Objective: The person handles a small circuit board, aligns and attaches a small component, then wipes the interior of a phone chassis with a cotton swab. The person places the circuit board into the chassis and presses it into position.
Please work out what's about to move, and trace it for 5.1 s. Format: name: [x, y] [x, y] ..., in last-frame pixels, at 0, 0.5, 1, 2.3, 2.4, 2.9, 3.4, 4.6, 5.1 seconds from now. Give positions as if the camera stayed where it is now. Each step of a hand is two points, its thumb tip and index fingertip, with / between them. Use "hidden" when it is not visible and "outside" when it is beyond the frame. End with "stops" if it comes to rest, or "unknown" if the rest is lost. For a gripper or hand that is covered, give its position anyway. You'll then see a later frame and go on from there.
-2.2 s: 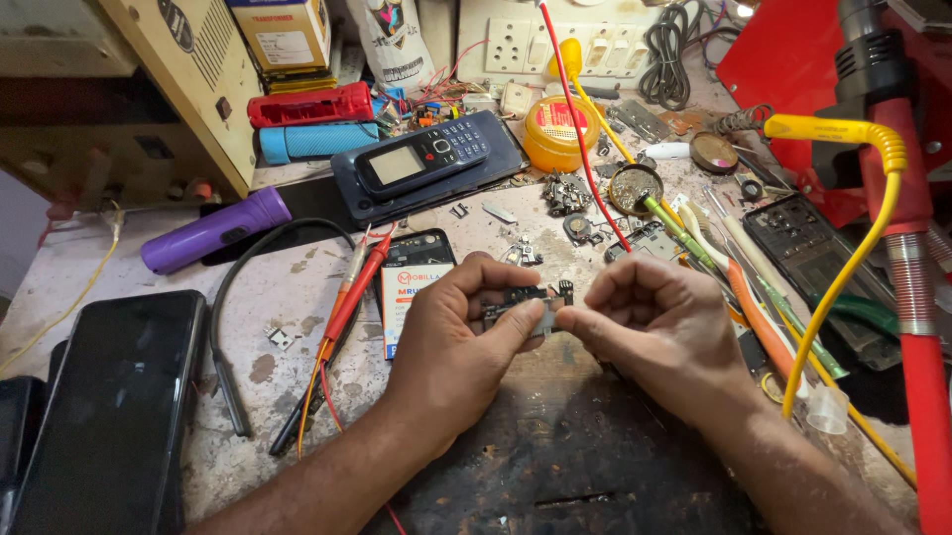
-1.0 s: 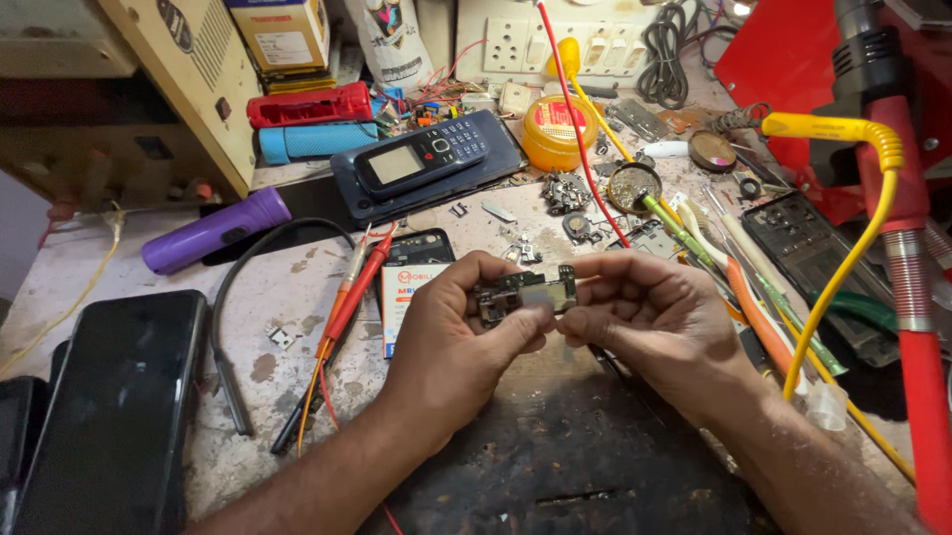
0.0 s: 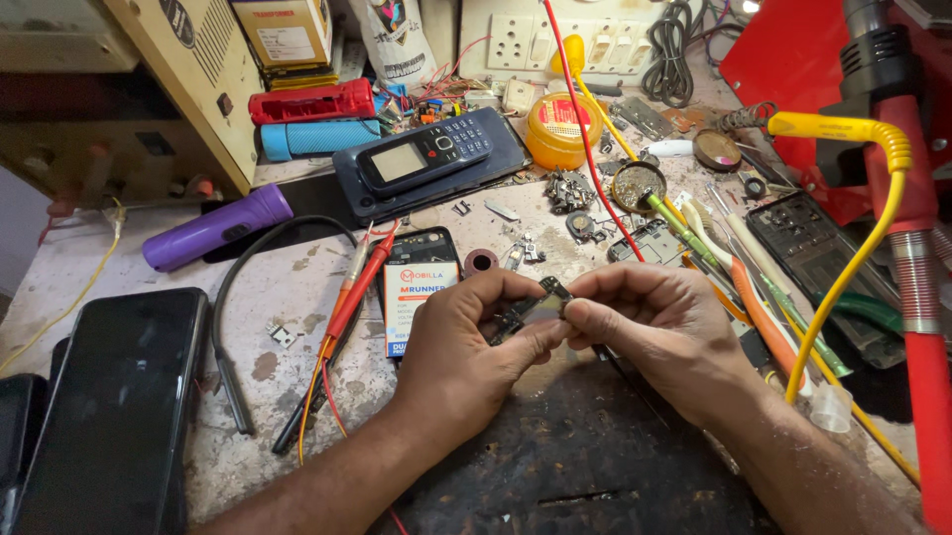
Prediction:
small phone circuit board: [528, 311] [532, 315] [535, 311] [516, 277] [516, 280] [523, 295] [529, 286] [552, 317] [549, 319]
small metal shield plate: hidden hidden hidden [612, 347] [612, 347] [612, 347] [609, 351] [618, 289] [592, 303]
black tweezers: [613, 361] [613, 361] [613, 361] [613, 361] [613, 361] [608, 285] [601, 266] stops
left hand: [558, 332]/[543, 308] [561, 328]/[543, 318] [543, 327]/[534, 279] [540, 301]/[526, 280] [544, 303]/[526, 284] [552, 317]/[525, 280] [540, 307]/[523, 267] [545, 321]/[519, 266] [539, 324]/[552, 276]
right hand: [583, 314]/[569, 297] [582, 316]/[569, 303] [581, 309]/[566, 297] [622, 276]/[616, 252] [611, 318]/[621, 296] [620, 313]/[621, 300] [607, 369]/[608, 339] [632, 298]/[626, 270] [620, 303]/[599, 277]

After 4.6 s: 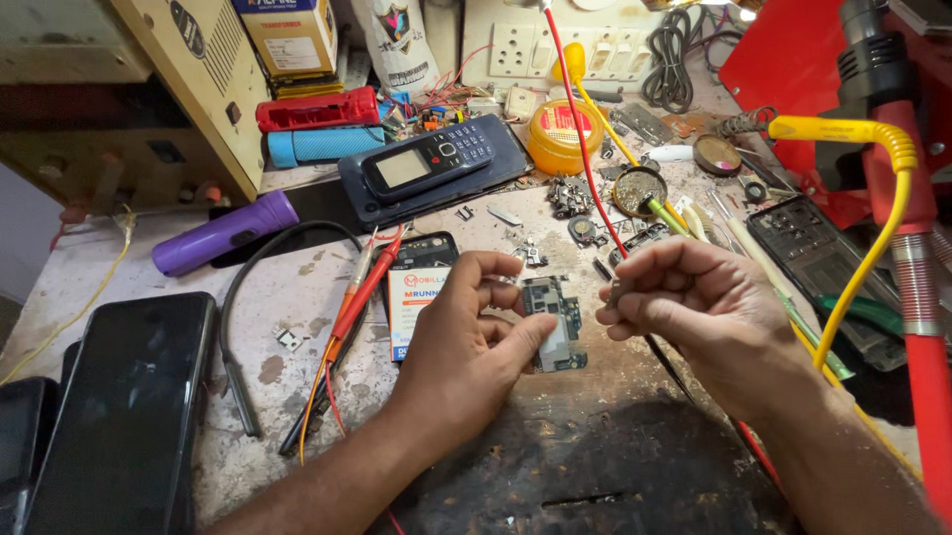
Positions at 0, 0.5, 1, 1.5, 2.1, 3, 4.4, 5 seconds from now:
small metal shield plate: [617, 293] [592, 307] [570, 324] [564, 322] [562, 318] hidden hidden hidden
left hand: [545, 325]/[518, 271] [539, 329]/[551, 281] [546, 341]/[544, 276] [562, 347]/[565, 306] [565, 343]/[567, 309] [552, 341]/[548, 297] [556, 332]/[547, 324] [563, 336]/[557, 299]
right hand: [631, 301]/[625, 274] [619, 307]/[598, 280] [599, 328]/[584, 308] [593, 326]/[585, 302] [591, 326]/[586, 306] [583, 337]/[570, 313] [593, 323]/[576, 305] [589, 304]/[570, 290]

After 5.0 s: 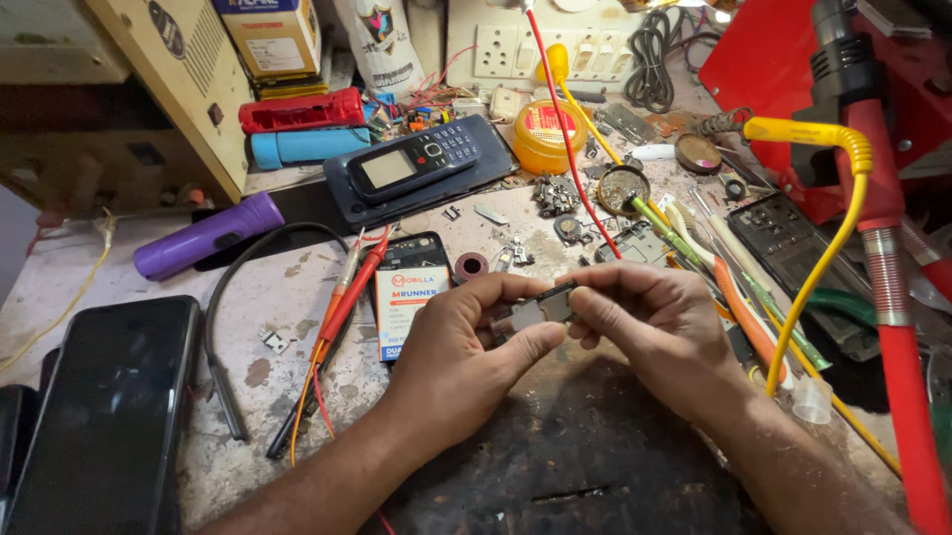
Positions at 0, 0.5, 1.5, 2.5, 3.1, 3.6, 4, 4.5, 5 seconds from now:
small phone circuit board: [533, 312] [536, 326] [482, 276] [504, 283] [483, 278] [477, 271] [481, 271] [484, 275] [463, 264]
tiny black camera module: hidden hidden [532, 256] [558, 255] [561, 246] [553, 318] [542, 327] stops
tiny black camera module: hidden hidden hidden [520, 247] [520, 247] [520, 247] [520, 250] [542, 256] [530, 273]
left hand: [557, 332]/[550, 295] [552, 339]/[543, 279] [502, 287]/[485, 250] [501, 291]/[496, 240] [497, 286]/[490, 239] [482, 266]/[467, 252] [489, 281]/[470, 249] [488, 290]/[465, 231] [483, 281]/[445, 215]
right hand: [582, 300]/[563, 286] [573, 322]/[561, 313] [538, 264]/[543, 243] [571, 274]/[555, 245] [578, 265]/[567, 235] [560, 322]/[556, 310] [531, 256]/[530, 236] [560, 252]/[554, 244] [551, 281]/[536, 262]

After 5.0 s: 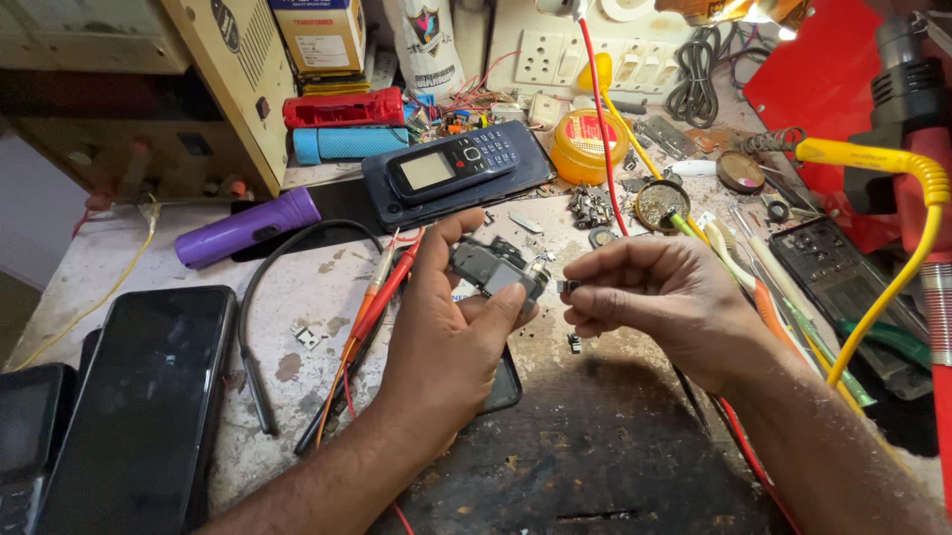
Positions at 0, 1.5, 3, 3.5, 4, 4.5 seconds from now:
small phone circuit board: [498, 273] [526, 313] [520, 298] [520, 291] stops
tiny black camera module: [570, 288] [588, 269] [584, 273] [581, 269] [581, 269] [577, 277]
left hand: [519, 292]/[483, 223] [487, 351]/[525, 316] [537, 308]/[532, 293] [547, 313]/[515, 257] [527, 302]/[511, 256] [529, 306]/[500, 249]
right hand: [587, 296]/[571, 275] [606, 277]/[589, 249] [604, 281]/[588, 250] [601, 281]/[587, 249] [594, 288]/[585, 257] [590, 292]/[576, 266]

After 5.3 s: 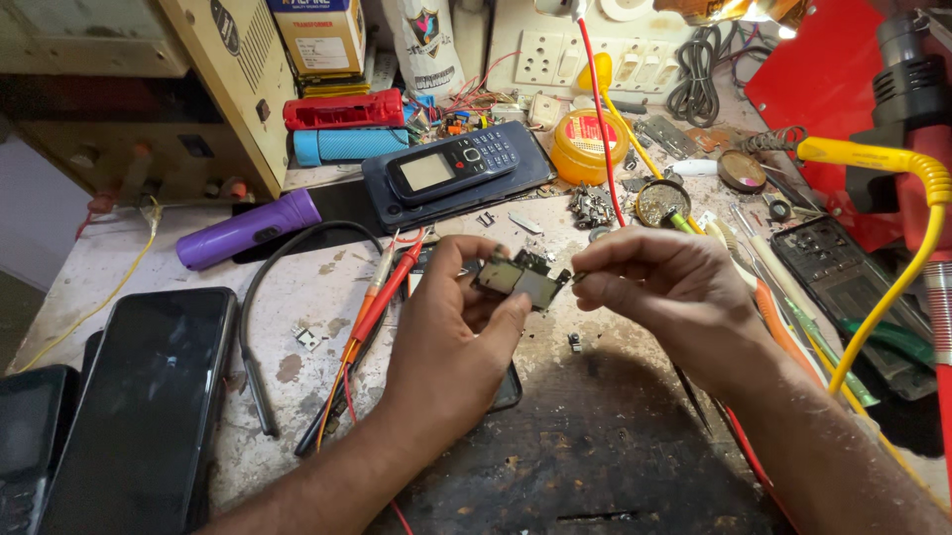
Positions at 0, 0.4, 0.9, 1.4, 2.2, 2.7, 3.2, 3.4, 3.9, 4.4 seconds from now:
small phone circuit board: [522, 279] [536, 307] [539, 306] [520, 271] [528, 298] [542, 313] [538, 297] [537, 294] [539, 293] [554, 345]
tiny black camera module: [574, 342] [574, 342] [574, 342] [574, 342] [590, 290] [594, 281] [587, 288] [583, 292] [583, 295] [571, 303]
tiny black camera module: [577, 278] [593, 268] [593, 267] [586, 326] [592, 330] [592, 330] [592, 330] [592, 330] [592, 330] hidden
left hand: [523, 299]/[507, 256] [507, 337]/[529, 307] [506, 334]/[531, 309] [524, 297]/[511, 267] [532, 305]/[512, 259] [544, 320]/[540, 268] [543, 310]/[528, 247] [545, 308]/[527, 246] [553, 320]/[533, 290] [525, 336]/[534, 320]
right hand: [595, 291]/[582, 267] [619, 273]/[601, 248] [613, 271]/[596, 247] [583, 321]/[575, 312] [607, 302]/[600, 280] [612, 296]/[600, 268] [608, 304]/[596, 276] [604, 312]/[589, 285] [602, 311]/[591, 284] [601, 316]/[595, 296]

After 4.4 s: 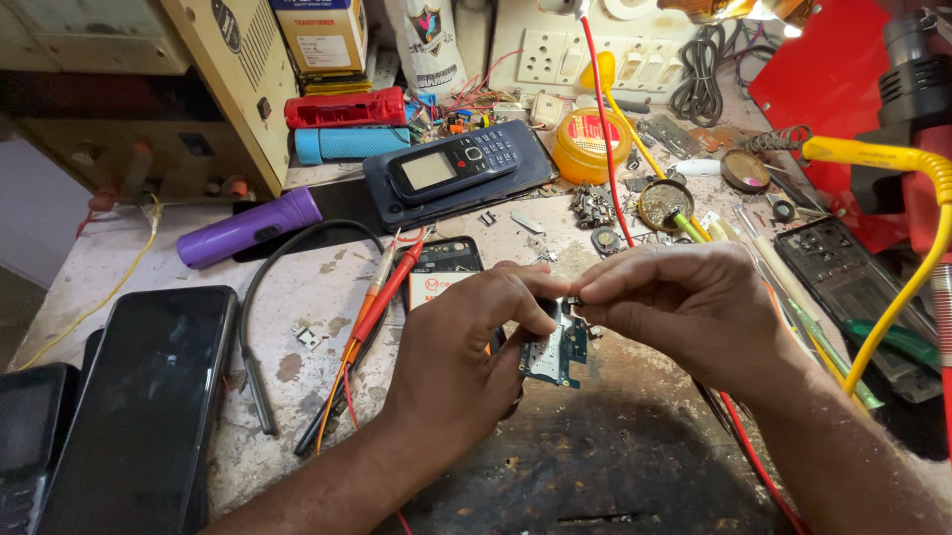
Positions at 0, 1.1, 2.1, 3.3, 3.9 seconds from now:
small phone circuit board: [555, 345] [563, 352] [545, 292] [525, 292] [520, 297]
left hand: [526, 336]/[536, 320] [550, 342]/[544, 329] [547, 318]/[516, 272] [557, 325]/[537, 275] [553, 328]/[530, 275]
right hand: [603, 315]/[596, 296] [605, 321]/[596, 306] [592, 324]/[578, 283] [586, 313]/[585, 268] [579, 327]/[576, 284]

